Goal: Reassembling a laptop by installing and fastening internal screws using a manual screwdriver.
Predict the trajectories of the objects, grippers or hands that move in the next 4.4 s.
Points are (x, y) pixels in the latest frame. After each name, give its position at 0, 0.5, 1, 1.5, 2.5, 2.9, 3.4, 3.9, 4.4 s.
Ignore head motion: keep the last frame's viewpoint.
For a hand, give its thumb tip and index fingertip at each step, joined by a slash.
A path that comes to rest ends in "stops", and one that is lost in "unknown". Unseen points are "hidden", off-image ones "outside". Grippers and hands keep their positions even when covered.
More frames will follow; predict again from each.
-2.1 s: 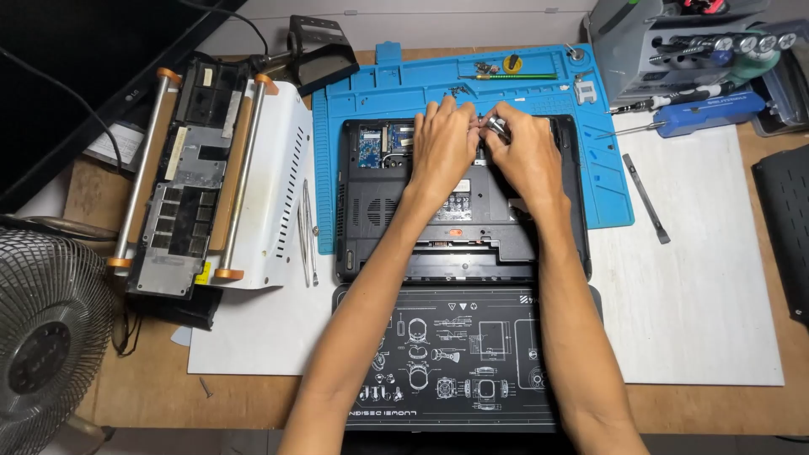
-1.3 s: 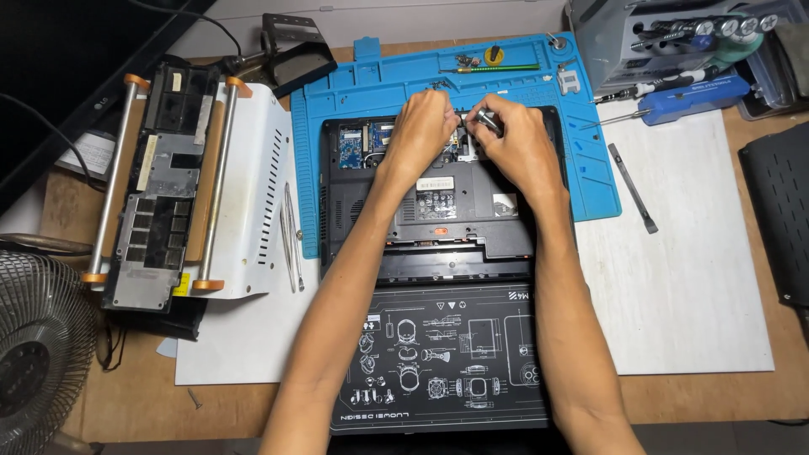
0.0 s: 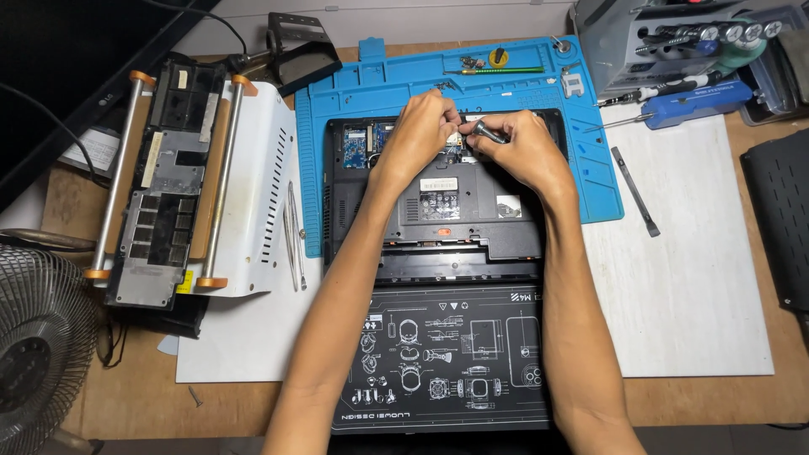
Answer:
black and silver precision screwdriver: (493, 134) (490, 133) (503, 105) (506, 94) (471, 105) (483, 116) (476, 131) (486, 127) (482, 128)
left hand: (454, 130)/(453, 132) (454, 122)/(451, 128) (457, 121)/(454, 128) (449, 114)/(450, 127) (455, 112)/(450, 124) (447, 115)/(451, 126) (447, 116)/(451, 126) (456, 120)/(455, 125) (458, 126)/(461, 126)
right hand: (468, 141)/(463, 136) (474, 138)/(466, 138) (495, 115)/(477, 121) (513, 77)/(498, 81) (465, 105)/(455, 103) (474, 118)/(490, 136) (465, 141)/(482, 155) (461, 146)/(453, 135) (464, 141)/(454, 133)

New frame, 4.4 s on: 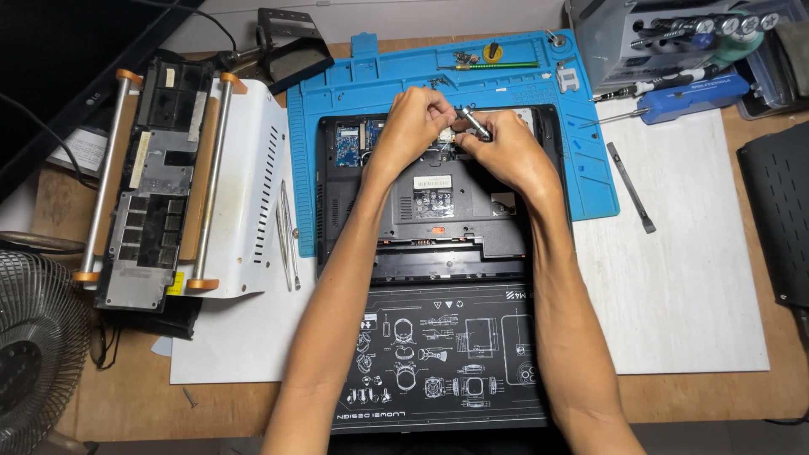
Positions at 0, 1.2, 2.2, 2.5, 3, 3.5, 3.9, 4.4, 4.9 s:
black and silver precision screwdriver: (475, 124) (480, 121) (479, 126) (482, 129) (484, 101) (468, 93) stops
right hand: (457, 137)/(447, 129) (462, 134)/(452, 129) (467, 137)/(451, 137) (468, 140)/(448, 135) (481, 101)/(462, 113) (462, 89)/(465, 87) (462, 92)/(465, 90) (458, 91)/(478, 98) (463, 88)/(466, 92)

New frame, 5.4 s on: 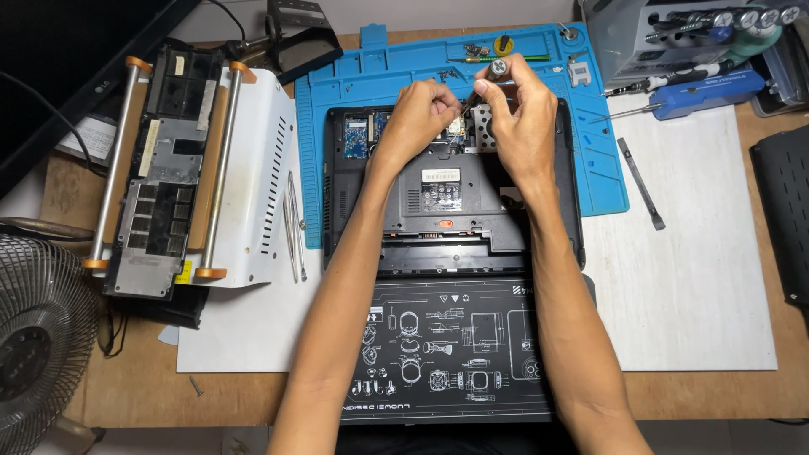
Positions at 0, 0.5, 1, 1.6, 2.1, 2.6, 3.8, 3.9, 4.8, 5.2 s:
black and silver precision screwdriver: (483, 86) (482, 87) (467, 92) (471, 94) (473, 89) (476, 86) (480, 86) (480, 85) (516, 71) (489, 128)
right hand: (481, 80)/(480, 84) (479, 79)/(479, 85) (462, 88)/(463, 91) (472, 78)/(484, 81) (474, 75)/(486, 69) (477, 75)/(490, 68) (489, 77)/(496, 62) (483, 78)/(496, 65) (524, 68)/(524, 42) (487, 137)/(459, 120)

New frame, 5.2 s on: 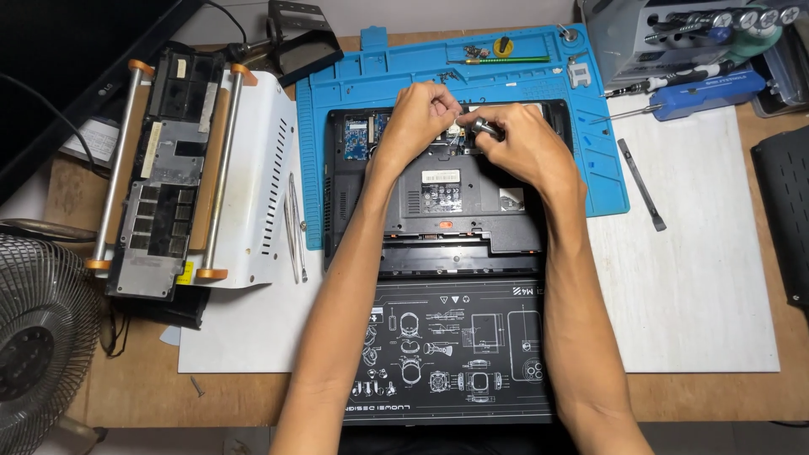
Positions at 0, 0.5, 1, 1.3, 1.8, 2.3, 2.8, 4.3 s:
black and silver precision screwdriver: (488, 129) (485, 132) (487, 134) (487, 131) (509, 70) (495, 77) (485, 84) (472, 94)
right hand: (486, 138)/(458, 121) (484, 142)/(459, 124) (479, 144)/(460, 132) (477, 143)/(457, 129) (511, 74)/(498, 54) (495, 66)/(508, 58) (484, 76)/(498, 71) (467, 82)/(489, 74)

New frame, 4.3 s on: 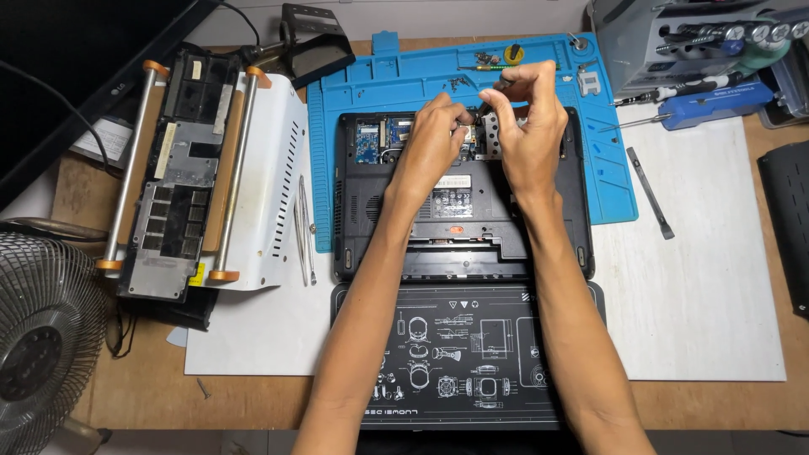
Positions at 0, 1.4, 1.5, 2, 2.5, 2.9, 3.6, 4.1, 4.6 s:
black and silver precision screwdriver: (489, 101) (488, 97) (489, 96) (485, 96) (487, 98) (483, 95) (480, 103) (547, 82) (549, 80)
right hand: (484, 88)/(507, 82) (484, 84)/(508, 80) (486, 83)/(507, 79) (488, 84)/(500, 79) (477, 84)/(497, 81) (492, 83)/(495, 74) (485, 88)/(492, 86) (558, 66)/(576, 60) (558, 63)/(581, 58)

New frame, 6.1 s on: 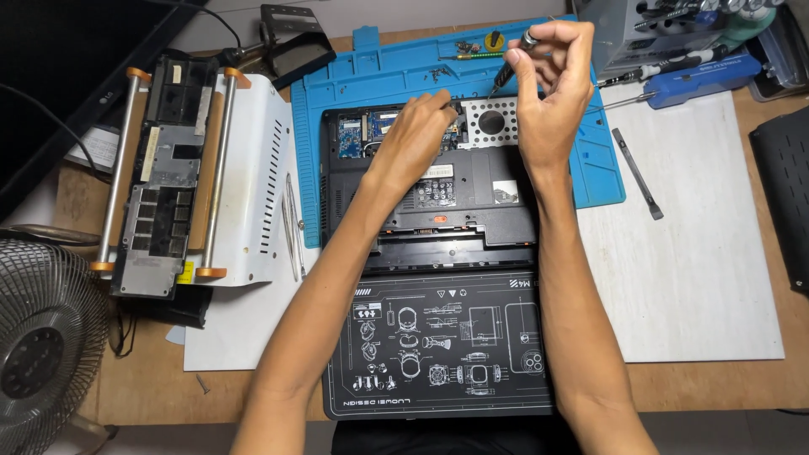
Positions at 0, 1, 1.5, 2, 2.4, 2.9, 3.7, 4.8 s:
left hand: (422, 126)/(449, 119) (424, 140)/(447, 130) (420, 144)/(450, 115) (430, 126)/(455, 113) (433, 118)/(454, 114) (432, 120)/(454, 115) (430, 132)/(448, 132) (448, 128)/(458, 122)
right hand: (515, 47)/(536, 39) (523, 42)/(544, 37) (522, 44)/(543, 37) (523, 44)/(544, 37) (522, 43)/(543, 36) (522, 44)/(543, 37) (531, 40)/(554, 37) (526, 40)/(546, 34)

